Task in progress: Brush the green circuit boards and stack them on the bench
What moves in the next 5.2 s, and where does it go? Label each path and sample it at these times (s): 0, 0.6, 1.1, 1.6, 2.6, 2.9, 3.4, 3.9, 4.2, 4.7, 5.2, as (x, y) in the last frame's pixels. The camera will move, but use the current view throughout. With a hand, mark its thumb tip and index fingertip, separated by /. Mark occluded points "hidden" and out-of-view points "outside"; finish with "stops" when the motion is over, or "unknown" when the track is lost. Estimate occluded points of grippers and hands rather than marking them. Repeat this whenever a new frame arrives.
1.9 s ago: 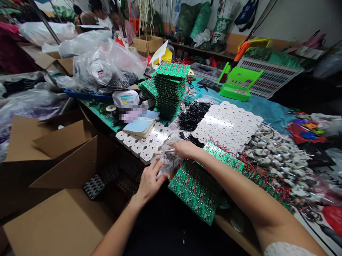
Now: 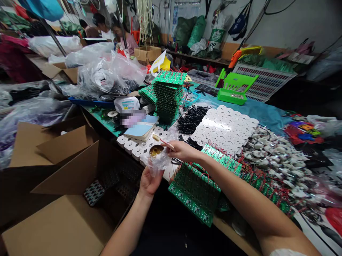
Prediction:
pink toothbrush: (165, 143) (157, 175) (149, 184) (164, 167) (164, 184) (186, 185) (193, 188) (184, 194) (199, 168) (193, 196) (198, 206)
tin of amber paste in a plastic bag: (157, 154) (149, 157) (148, 168) (147, 179) (152, 185) (152, 181) (153, 174) (155, 176) (158, 176) stops
left hand: (151, 157)/(157, 154) (140, 157)/(156, 154) unknown
right hand: (169, 156)/(162, 151) (168, 165)/(163, 169) (158, 176)/(147, 178) (176, 164)/(163, 157) (174, 185)/(174, 183) (196, 189)/(192, 187) (202, 195)/(197, 195) (195, 198)/(194, 194) (205, 175)/(206, 173) (205, 200)/(202, 194) (211, 212)/(207, 204)

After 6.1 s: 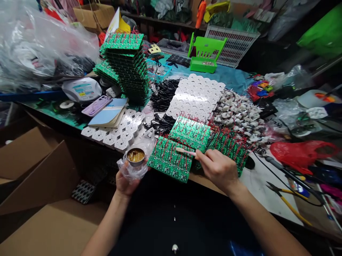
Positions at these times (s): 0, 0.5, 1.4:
pink toothbrush: (190, 153) (195, 177) (146, 158)
left hand: (127, 159)/(137, 152) (127, 162)/(136, 154) (129, 166)/(135, 159)
right hand: (198, 156)/(197, 153) (208, 179)/(204, 173) (153, 157)/(157, 159)

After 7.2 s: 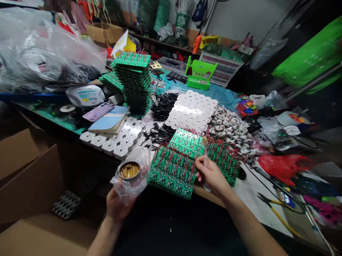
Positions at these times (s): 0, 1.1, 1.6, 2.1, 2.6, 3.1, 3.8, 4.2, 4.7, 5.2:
pink toothbrush: hidden hidden (139, 136) (139, 176) (163, 180) (170, 154) (172, 168) (173, 173) (185, 161) (193, 162)
tin of amber paste in a plastic bag: (130, 174) (111, 182) (121, 180) (127, 182) (127, 179) (131, 177) (135, 173) stops
left hand: (120, 176)/(133, 169) (98, 186)/(117, 172) (111, 187)/(127, 176) (121, 191)/(132, 176) (119, 183)/(131, 171) (124, 180)/(134, 171) (127, 175)/(137, 166) (128, 175)/(137, 165) (129, 175)/(137, 166) (130, 174)/(139, 165)

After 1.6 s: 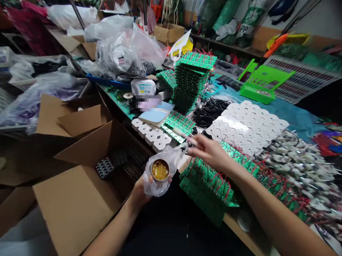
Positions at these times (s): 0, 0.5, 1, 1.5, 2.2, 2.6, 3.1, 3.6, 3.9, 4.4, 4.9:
pink toothbrush: (186, 137) (180, 178) (200, 192) (212, 166) (212, 184) (213, 190) (230, 183) (239, 187) (229, 218) (243, 220) (246, 200)
tin of amber paste in a plastic bag: (159, 172) (166, 177) (164, 173) (168, 173) (171, 170) (171, 170) (172, 170) (175, 170) (177, 177) (187, 176) (187, 175)
left hand: (152, 176)/(164, 170) (161, 184)/(169, 172) (159, 175)/(167, 167) (163, 173)/(170, 168) (167, 171)/(173, 164) (167, 171)/(173, 163) (169, 171)/(174, 164) (172, 172)/(177, 164) (174, 180)/(178, 167) (186, 180)/(186, 169) (186, 178)/(186, 166)
right hand: (189, 146)/(192, 145) (193, 183)/(191, 177) (214, 202)/(208, 196) (222, 176)/(218, 172) (227, 194)/(220, 186) (228, 201)/(220, 192) (244, 198)/(236, 189) (252, 202)/(246, 194) (250, 229)/(239, 216) (266, 233)/(251, 219) (266, 214)/(254, 205)

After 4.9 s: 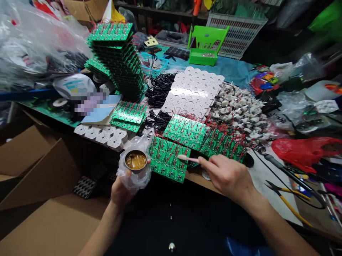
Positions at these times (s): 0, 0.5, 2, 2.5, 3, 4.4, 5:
pink toothbrush: (192, 159) (158, 163) (179, 129) (188, 117) (188, 133) (207, 121) (173, 131)
left hand: (129, 168)/(137, 155) (131, 170)/(139, 159) (123, 174)/(130, 156) (125, 173)/(132, 156) (125, 173)/(132, 158) (122, 172)/(128, 157) (125, 170)/(133, 155)
right hand: (205, 163)/(200, 160) (177, 168)/(168, 162) (188, 129)/(188, 132) (197, 121)/(195, 123) (200, 135)/(196, 135) (217, 126)/(216, 127) (180, 135)/(180, 136)

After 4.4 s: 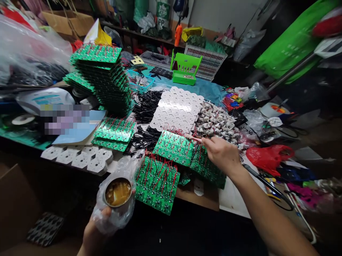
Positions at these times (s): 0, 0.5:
pink toothbrush: (196, 139) (164, 150)
left hand: (107, 204)/(114, 182) (112, 202)/(120, 180)
right hand: (204, 143)/(203, 143) (172, 155)/(172, 155)

